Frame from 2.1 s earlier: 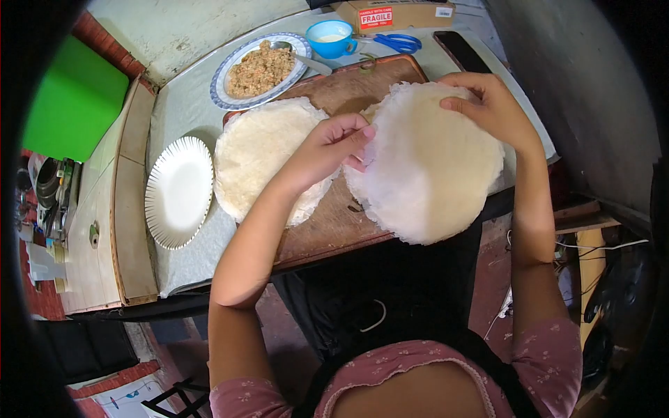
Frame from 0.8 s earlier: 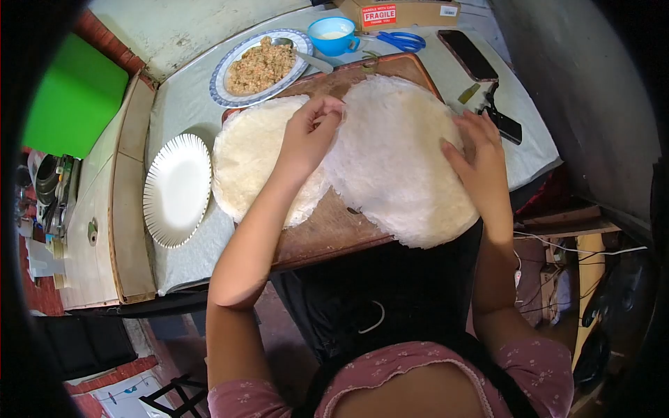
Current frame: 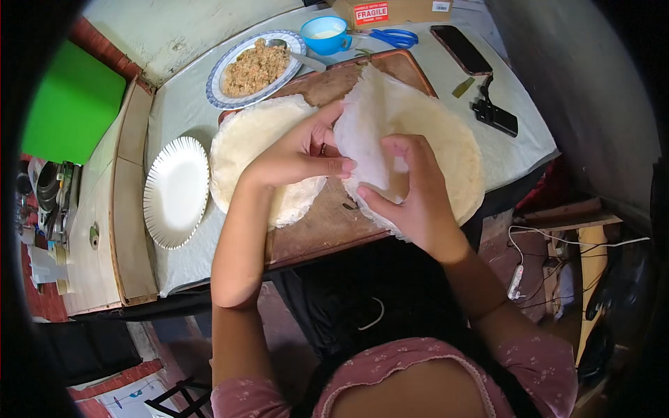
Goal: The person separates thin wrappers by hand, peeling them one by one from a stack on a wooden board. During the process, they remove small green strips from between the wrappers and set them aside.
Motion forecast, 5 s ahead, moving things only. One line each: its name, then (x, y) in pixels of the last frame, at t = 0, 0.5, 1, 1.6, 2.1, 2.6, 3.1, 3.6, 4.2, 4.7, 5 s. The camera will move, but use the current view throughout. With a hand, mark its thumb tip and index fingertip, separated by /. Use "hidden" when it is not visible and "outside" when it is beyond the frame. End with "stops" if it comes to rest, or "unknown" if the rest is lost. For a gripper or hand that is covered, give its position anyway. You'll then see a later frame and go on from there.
thin round white wrapper: (374, 146) (373, 157) (368, 145) (360, 167) (373, 195) (381, 199) (387, 201) (381, 199) (377, 197) (364, 205) (347, 203)
left hand: (351, 172)/(365, 106) (348, 153)/(356, 95) (387, 160)/(377, 121) (356, 121)/(364, 110) (363, 149)/(368, 130) (349, 133)/(356, 106) (348, 132)/(346, 99) (342, 134)/(347, 99) (350, 154)/(360, 139) (341, 134)/(344, 99) (343, 132)/(335, 102)
right hand: (371, 181)/(391, 149) (384, 159)/(400, 163) (373, 138)/(381, 121) (374, 173)/(364, 160) (373, 188)/(369, 175) (358, 198)/(360, 181) (366, 184)/(359, 171) (369, 180)/(362, 173) (374, 172)/(356, 160) (391, 201)/(367, 192) (355, 196)/(343, 165)

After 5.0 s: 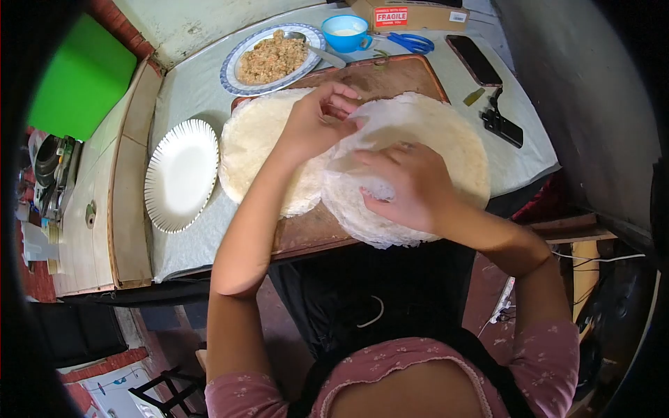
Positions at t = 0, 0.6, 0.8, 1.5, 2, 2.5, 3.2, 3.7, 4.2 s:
thin round white wrapper: (361, 196) (355, 190) (371, 194) (372, 186) (395, 189) (373, 177) (369, 288) (284, 154) (290, 175)
thin round white wrapper: (392, 125) (383, 128) (378, 128) (393, 114) (391, 123) (391, 115) (176, 75) (108, 231) (403, 151)
left hand: (360, 128)/(354, 98) (353, 137)/(355, 90) (354, 126)/(353, 86) (361, 136)/(368, 112) (359, 124)/(363, 115) (360, 119)/(368, 102) (153, 75)/(129, 58) (88, 249)/(76, 219) (366, 101)/(383, 76)
right hand: (369, 190)/(360, 159) (373, 196)/(365, 190) (401, 211)/(390, 200) (398, 193)/(382, 182) (440, 198)/(426, 183) (409, 209)/(390, 202) (416, 276)/(394, 266) (289, 127)/(280, 93) (484, 104)/(444, 90)

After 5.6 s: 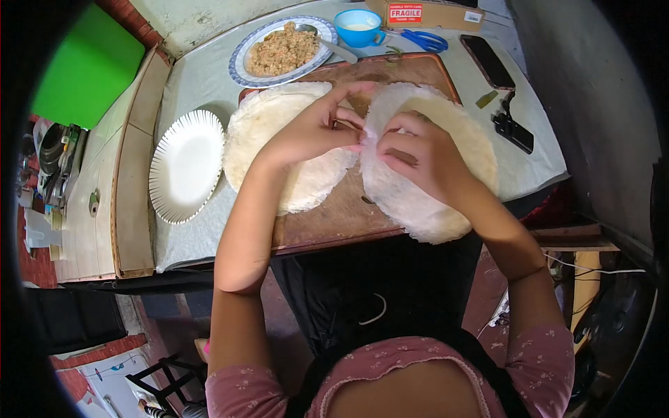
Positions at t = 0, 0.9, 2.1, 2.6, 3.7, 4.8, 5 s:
thin round white wrapper: (402, 178) (400, 138) (376, 135) (378, 135) (385, 151) stops
left hand: (358, 143)/(374, 89) (339, 120)/(365, 84) (352, 156)/(351, 65) (362, 149)/(356, 61) (358, 161)/(377, 78) (362, 156)/(377, 84) (364, 148)/(372, 74)
right hand: (387, 160)/(386, 148) (454, 146)/(447, 130) (383, 161)/(379, 138) (383, 152)/(381, 138) (386, 148)/(388, 143) (398, 145)/(400, 136) (399, 143)/(399, 134)

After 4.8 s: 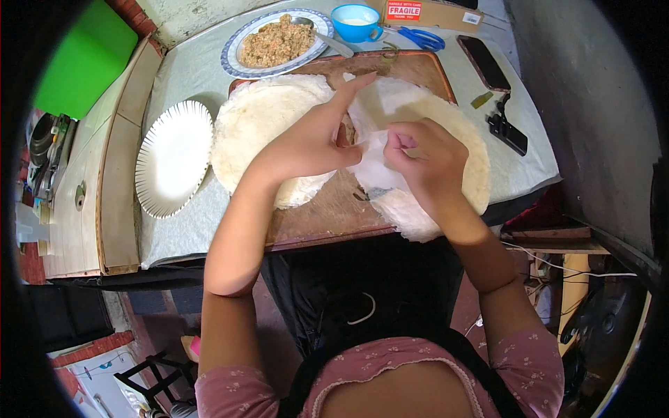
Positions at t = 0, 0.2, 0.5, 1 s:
left hand: (355, 152)/(373, 78) (358, 144)/(370, 68) (370, 139)/(381, 66) (364, 148)/(376, 75)
right hand: (393, 141)/(395, 132) (393, 139)/(395, 130) (387, 137)/(386, 111) (394, 133)/(391, 110)

